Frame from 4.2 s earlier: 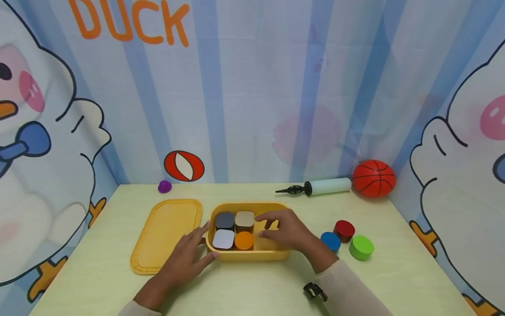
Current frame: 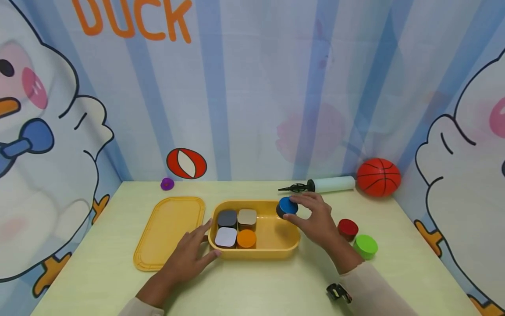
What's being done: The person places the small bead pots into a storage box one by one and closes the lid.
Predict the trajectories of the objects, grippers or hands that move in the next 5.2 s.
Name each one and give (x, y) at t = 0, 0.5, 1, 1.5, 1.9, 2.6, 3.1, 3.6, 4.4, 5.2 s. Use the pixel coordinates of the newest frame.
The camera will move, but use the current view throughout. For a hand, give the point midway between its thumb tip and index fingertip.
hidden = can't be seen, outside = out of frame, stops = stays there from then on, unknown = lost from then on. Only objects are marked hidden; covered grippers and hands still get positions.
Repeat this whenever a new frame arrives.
blue round bead pot: (287, 207) (270, 214) (268, 218) stops
right hand: (284, 202) (269, 208) (265, 212) (263, 216) (263, 215) (279, 206) (297, 208) (315, 214) (337, 220) (339, 220)

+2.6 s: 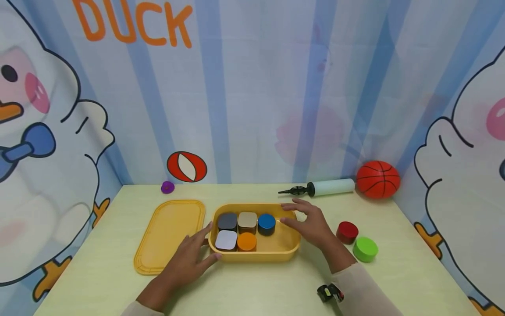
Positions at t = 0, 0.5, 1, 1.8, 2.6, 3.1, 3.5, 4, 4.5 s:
red round bead pot: (347, 232) (347, 232) (347, 232) (347, 231) (345, 230) (333, 220) (322, 216) (301, 214) (281, 221)
right hand: (279, 208) (297, 211) (316, 216) (337, 223) (339, 222) (328, 214) (317, 212) (298, 210) (279, 216)

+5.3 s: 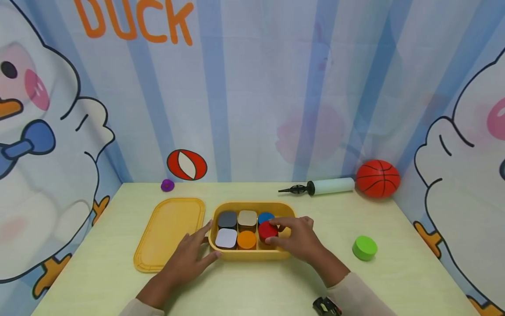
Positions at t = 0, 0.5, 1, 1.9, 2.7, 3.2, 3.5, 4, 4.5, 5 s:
right hand: (266, 225) (267, 229) (266, 232) (269, 228) (305, 213) (332, 220) (341, 221) (349, 230) (350, 237) (351, 236)

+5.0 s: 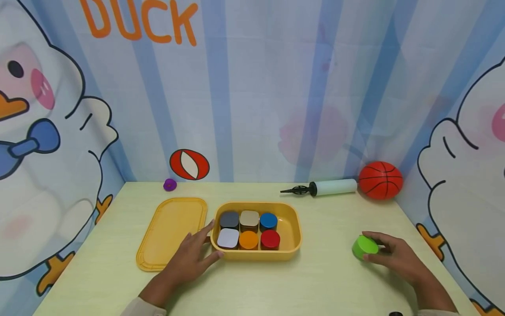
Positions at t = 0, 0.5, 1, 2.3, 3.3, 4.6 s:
green round bead pot: (365, 248) (354, 238) (329, 217) (288, 217) (286, 227) (286, 230)
right hand: (353, 237) (343, 227) (322, 209) (282, 210) (280, 222) (280, 223)

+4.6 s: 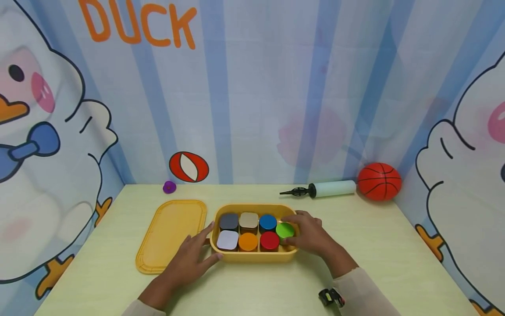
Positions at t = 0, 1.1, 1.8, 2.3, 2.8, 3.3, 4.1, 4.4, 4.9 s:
left hand: (221, 231) (202, 229) (197, 234) (187, 234) (181, 240) stops
right hand: (279, 224) (307, 225) (322, 237) (324, 237) unknown

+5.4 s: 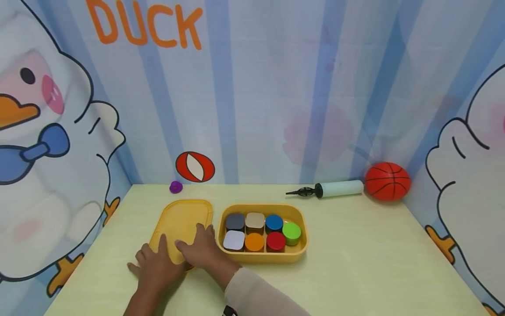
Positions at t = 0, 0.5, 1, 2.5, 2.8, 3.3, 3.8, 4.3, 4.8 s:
yellow storage box lid: (181, 234) (177, 227) (178, 210) (254, 220) (265, 214) (273, 214) (267, 206) (265, 203) (264, 202)
left hand: (183, 240) (180, 236) (180, 224) (211, 204) (225, 208) (235, 207) (231, 199) (228, 196) (227, 193)
right hand: (193, 225) (187, 225) (198, 207) (282, 195) (295, 186) (296, 182) (297, 185) (298, 196) (300, 189)

